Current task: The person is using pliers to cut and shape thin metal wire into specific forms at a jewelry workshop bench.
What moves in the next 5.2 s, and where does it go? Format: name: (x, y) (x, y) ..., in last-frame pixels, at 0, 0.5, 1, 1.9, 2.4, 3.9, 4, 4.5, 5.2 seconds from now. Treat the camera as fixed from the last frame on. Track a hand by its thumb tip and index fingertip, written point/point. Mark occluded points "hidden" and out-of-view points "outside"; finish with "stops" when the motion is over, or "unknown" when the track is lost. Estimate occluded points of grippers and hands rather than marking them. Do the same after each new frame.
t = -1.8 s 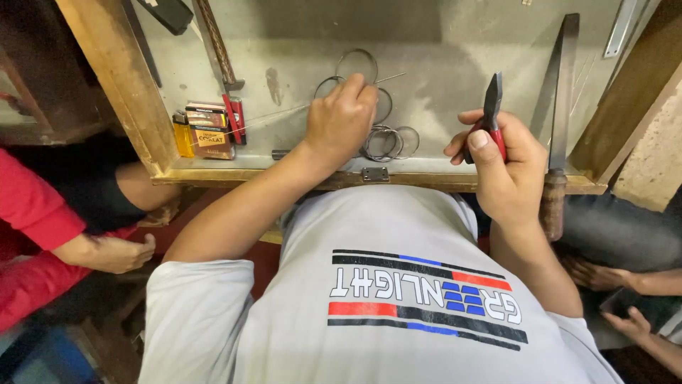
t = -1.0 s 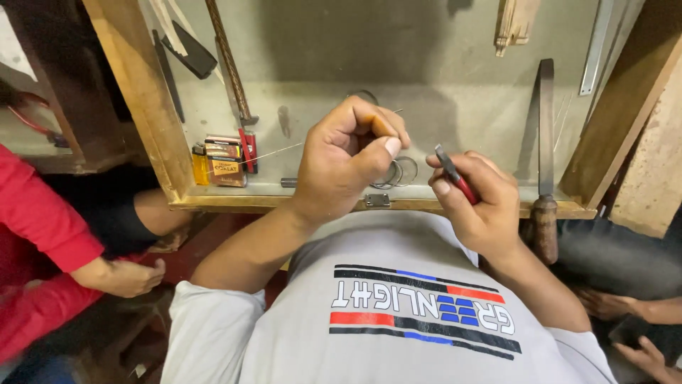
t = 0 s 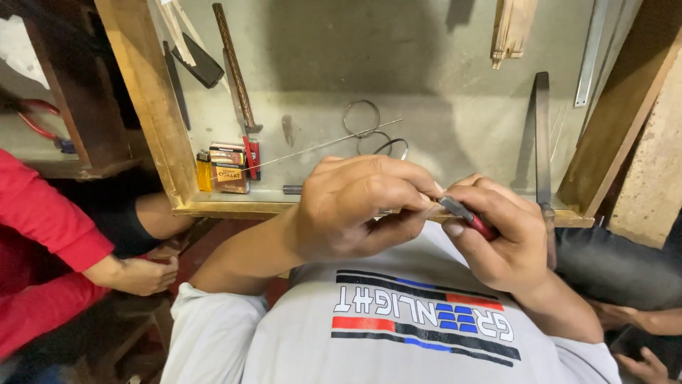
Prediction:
red-handled pliers: (467, 217) (483, 214) (482, 212) (476, 227) (480, 233) (478, 226) (479, 222) (477, 225) (471, 229)
left hand: (435, 197)/(426, 205) (428, 218)/(427, 211) (431, 195)/(428, 198) (432, 229)/(438, 212) (434, 237)/(441, 217) (430, 221)/(436, 224) (429, 220)/(435, 222) (423, 228)/(431, 230) (419, 235)/(422, 238)
right hand: (445, 217)/(440, 199) (469, 213)/(460, 192) (479, 210)/(460, 194) (467, 225)/(448, 219) (471, 231)/(454, 221) (492, 217)/(468, 201) (492, 214)/(470, 199) (480, 216)/(461, 208) (487, 217)/(466, 211)

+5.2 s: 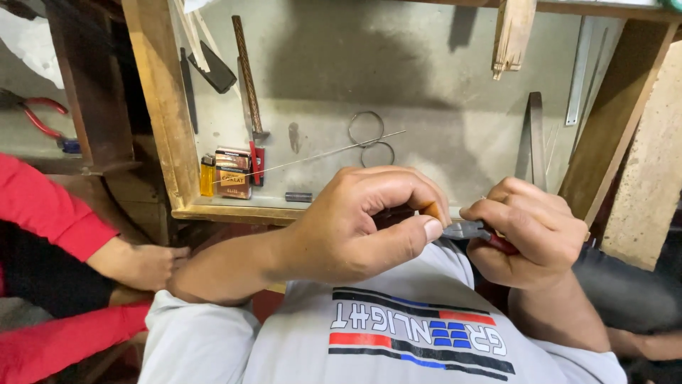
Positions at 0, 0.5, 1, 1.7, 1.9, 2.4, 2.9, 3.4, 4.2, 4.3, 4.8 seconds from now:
red-handled pliers: (477, 231) (482, 236) (482, 241) (480, 239) (482, 240) (487, 241) stops
left hand: (435, 224)/(436, 229) (433, 244)/(443, 236) (436, 247)/(450, 237) (441, 234)/(447, 221) (443, 235)/(449, 222) (445, 233)/(450, 222) (445, 231)/(452, 221) (447, 230)/(456, 218) (446, 231)/(452, 220) (443, 224)/(451, 210) (441, 224)/(444, 212)
right hand: (492, 220)/(473, 213) (487, 214)/(474, 208) (487, 238)/(456, 223) (488, 241)/(457, 223) (491, 241)/(457, 227) (496, 241)/(462, 228) (496, 242)/(463, 231) (494, 239)/(463, 226) (500, 244)/(461, 220) stops

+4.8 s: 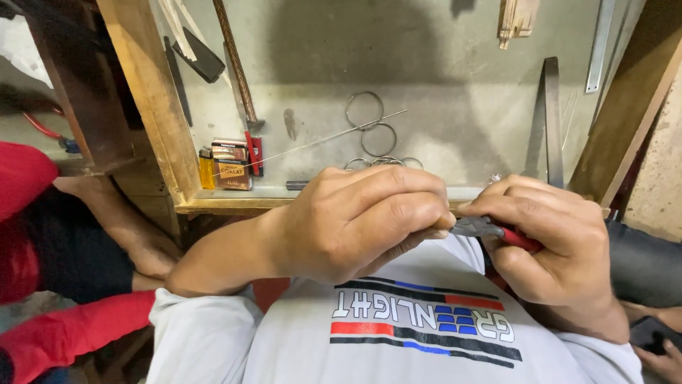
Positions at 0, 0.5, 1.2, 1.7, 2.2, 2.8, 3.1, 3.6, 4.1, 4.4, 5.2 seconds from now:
red-handled pliers: (494, 231) (494, 233) (493, 235) (494, 235) (496, 237) (494, 235) (493, 241) (486, 235) (477, 227) stops
left hand: (434, 224)/(438, 209) (431, 225)/(440, 213) (438, 235)/(448, 225) (441, 237)/(447, 221) (441, 235)/(447, 223) (432, 229)/(433, 213) (438, 246)/(454, 227) (437, 236)/(439, 220) (438, 223)/(436, 213) (441, 223)/(440, 209) (441, 225)/(440, 207)
right hand: (510, 236)/(459, 212) (505, 230)/(466, 216) (496, 231)/(463, 222) (505, 233)/(464, 221) (505, 233)/(461, 215) (501, 231)/(463, 217) (491, 239)/(463, 237) (486, 243)/(450, 231) (483, 223)/(460, 199) (478, 217)/(464, 195) (478, 222)/(463, 198)

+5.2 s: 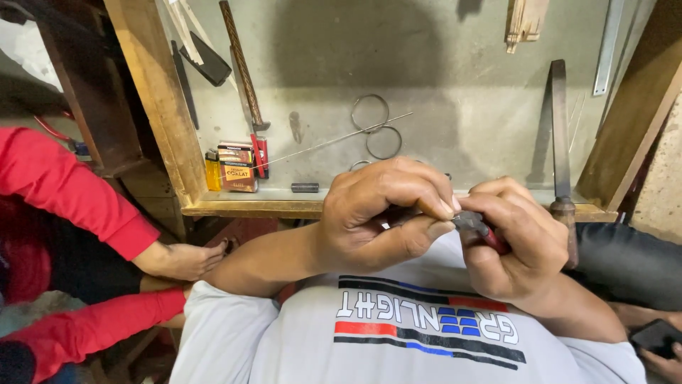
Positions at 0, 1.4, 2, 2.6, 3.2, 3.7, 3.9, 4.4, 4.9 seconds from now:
red-handled pliers: (481, 227) (490, 220) (491, 222) (493, 224) (495, 222) (491, 219) (493, 220) (494, 219) (485, 226)
left hand: (444, 226)/(443, 208) (435, 206)/(443, 206) (438, 210)/(442, 212) (439, 212)/(438, 219) (445, 215)/(450, 210) (442, 211)/(445, 209) stops
right hand: (481, 223)/(466, 199) (498, 216)/(477, 184) (509, 218)/(482, 185) (508, 216)/(484, 192) (508, 218)/(483, 190) (498, 215)/(476, 189) (501, 214)/(479, 191) (505, 217)/(477, 192) (488, 218)/(469, 197)

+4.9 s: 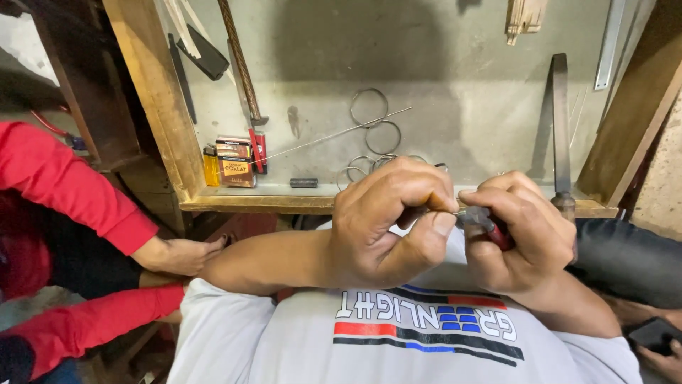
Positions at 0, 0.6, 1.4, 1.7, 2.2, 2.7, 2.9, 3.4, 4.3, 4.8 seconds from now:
red-handled pliers: (486, 224) (487, 228) (487, 233) (488, 230) (488, 230) (485, 230) (484, 227) (482, 225) (470, 210) (535, 205)
left hand: (443, 206)/(447, 203) (445, 211)/(444, 206) (443, 215)/(444, 210) (451, 217)/(448, 212) (450, 217)/(446, 212) (448, 217)/(445, 214) (450, 215)/(447, 210) (448, 209)/(447, 204) (430, 193)/(432, 185) (440, 180)/(438, 186)
right hand: (489, 216)/(471, 195) (488, 227)/(460, 204) (493, 233)/(469, 222) (489, 229)/(463, 218) (488, 229)/(463, 218) (489, 228)/(463, 222) (483, 226)/(461, 217) (483, 228)/(459, 212) (472, 216)/(447, 188) (490, 198)/(496, 189)

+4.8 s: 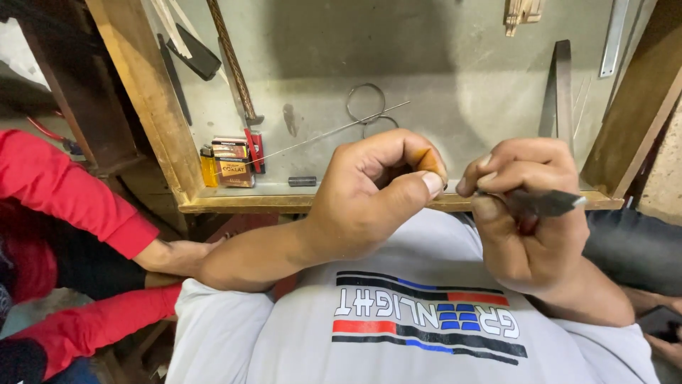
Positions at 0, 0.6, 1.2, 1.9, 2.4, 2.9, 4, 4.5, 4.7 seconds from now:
red-handled pliers: (535, 203) (515, 237) (512, 207) (517, 224) (559, 206) (559, 216) (557, 225) (541, 252) (532, 253)
silver wire hoop: hidden hidden hidden (443, 195) (422, 232) (430, 257) (440, 266) (452, 262) (461, 262)
left hand: (435, 179)/(433, 185) (439, 179)/(437, 190) (431, 178)/(445, 188) (411, 176)/(431, 158) (435, 195)/(447, 194) (448, 227)/(445, 221) (446, 234)/(448, 229) (437, 235)/(448, 233) (441, 236)/(445, 229)
right hand: (488, 196)/(494, 186) (458, 201)/(476, 184) (474, 178)/(470, 169) (476, 224)/(468, 221) (501, 201)/(490, 200) (487, 209)/(477, 201) (490, 206)/(481, 202) (479, 206)/(479, 203) (471, 204)/(478, 198)

